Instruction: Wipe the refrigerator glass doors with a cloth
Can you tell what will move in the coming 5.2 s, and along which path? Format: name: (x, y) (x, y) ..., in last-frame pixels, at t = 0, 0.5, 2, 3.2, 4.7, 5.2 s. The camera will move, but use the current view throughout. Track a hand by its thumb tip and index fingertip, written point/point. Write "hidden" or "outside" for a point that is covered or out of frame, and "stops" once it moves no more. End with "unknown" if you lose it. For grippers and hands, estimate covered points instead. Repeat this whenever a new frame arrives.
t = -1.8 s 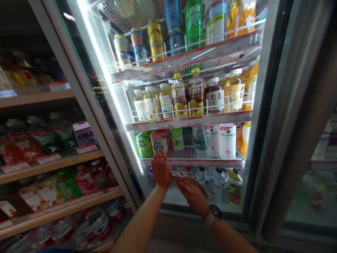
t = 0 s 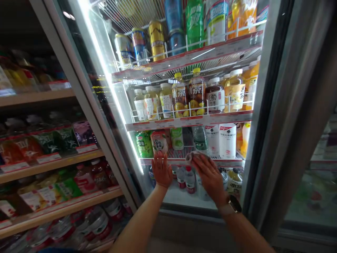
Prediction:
light gray cleaning cloth: (202, 162) (209, 154) (205, 158) (240, 144) (233, 151) (188, 181)
right hand: (201, 170)/(191, 162) (203, 165)/(199, 153) (201, 167)/(196, 156) (228, 158)/(234, 140) (224, 164)/(226, 150) (187, 190)/(174, 184)

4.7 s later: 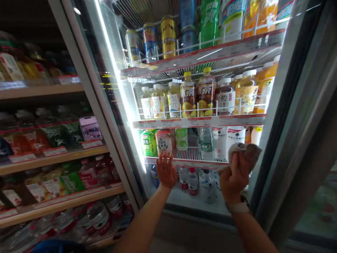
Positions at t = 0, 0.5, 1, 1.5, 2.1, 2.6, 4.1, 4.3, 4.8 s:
light gray cleaning cloth: (244, 155) (193, 182) (199, 173) (269, 157) (196, 185) (220, 159) (229, 152) (201, 171) (190, 172)
right hand: (233, 167)/(237, 153) (191, 191)/(178, 184) (201, 182)/(189, 175) (253, 170)/(262, 155) (191, 193)/(179, 187) (219, 171)/(213, 159) (222, 165)/(223, 151) (196, 179)/(186, 168) (191, 181)/(182, 175)

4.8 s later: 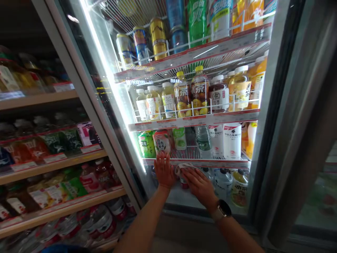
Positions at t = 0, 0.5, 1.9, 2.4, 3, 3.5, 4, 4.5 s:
light gray cleaning cloth: (188, 171) (219, 152) (192, 177) (220, 150) (194, 178) (220, 152) (192, 177) (196, 168)
right hand: (190, 180)/(180, 175) (214, 164)/(212, 152) (190, 184)/(178, 176) (217, 165)/(214, 150) (191, 186)/(178, 178) (215, 167)/(211, 154) (190, 186)/(177, 176) (198, 178)/(186, 169)

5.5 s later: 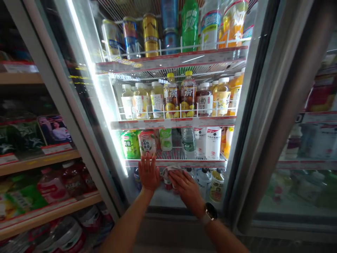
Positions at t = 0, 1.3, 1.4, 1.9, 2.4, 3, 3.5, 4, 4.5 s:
light gray cleaning cloth: (175, 174) (205, 154) (221, 150) (187, 172) (177, 181) (203, 161) (175, 185) (200, 156) (190, 166)
right hand: (178, 184)/(167, 177) (204, 167)/(201, 155) (214, 164)/(216, 151) (183, 179)/(174, 169) (171, 189)/(162, 184) (199, 171)/(197, 160) (171, 193)/(160, 187) (200, 168)/(195, 157) (185, 173)/(180, 163)

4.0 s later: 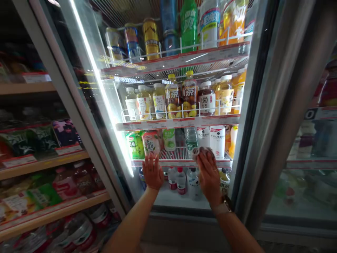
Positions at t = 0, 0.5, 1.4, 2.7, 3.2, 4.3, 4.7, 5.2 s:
light gray cleaning cloth: (203, 156) (193, 166) (193, 162) (222, 151) (183, 187) (189, 167) (181, 177) (229, 152)
left hand: (160, 167)/(157, 157) (160, 167)/(156, 157) (164, 173)/(159, 163) stops
right hand: (203, 168)/(197, 157) (188, 173)/(183, 163) (195, 172)/(186, 163) (216, 164)/(217, 150) (178, 195)/(168, 191) (187, 176)/(180, 166) (181, 187)/(172, 182) (219, 166)/(223, 152)

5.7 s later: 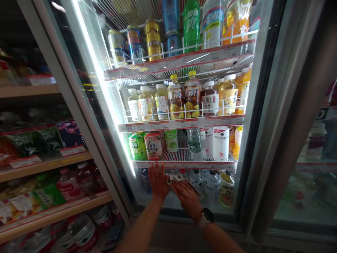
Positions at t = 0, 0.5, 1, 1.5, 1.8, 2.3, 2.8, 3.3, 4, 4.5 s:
light gray cleaning cloth: (184, 184) (225, 151) (196, 168) (181, 176) (224, 150) (194, 172) (185, 177) (228, 151) (182, 182) (228, 153)
right hand: (182, 192)/(170, 186) (220, 165)/(221, 152) (190, 175)/(184, 164) (183, 184)/(173, 178) (218, 165)/(219, 151) (189, 181)/(180, 170) (188, 185)/(178, 179) (219, 165)/(221, 150) (182, 191)/(171, 186) (221, 168)/(223, 154)

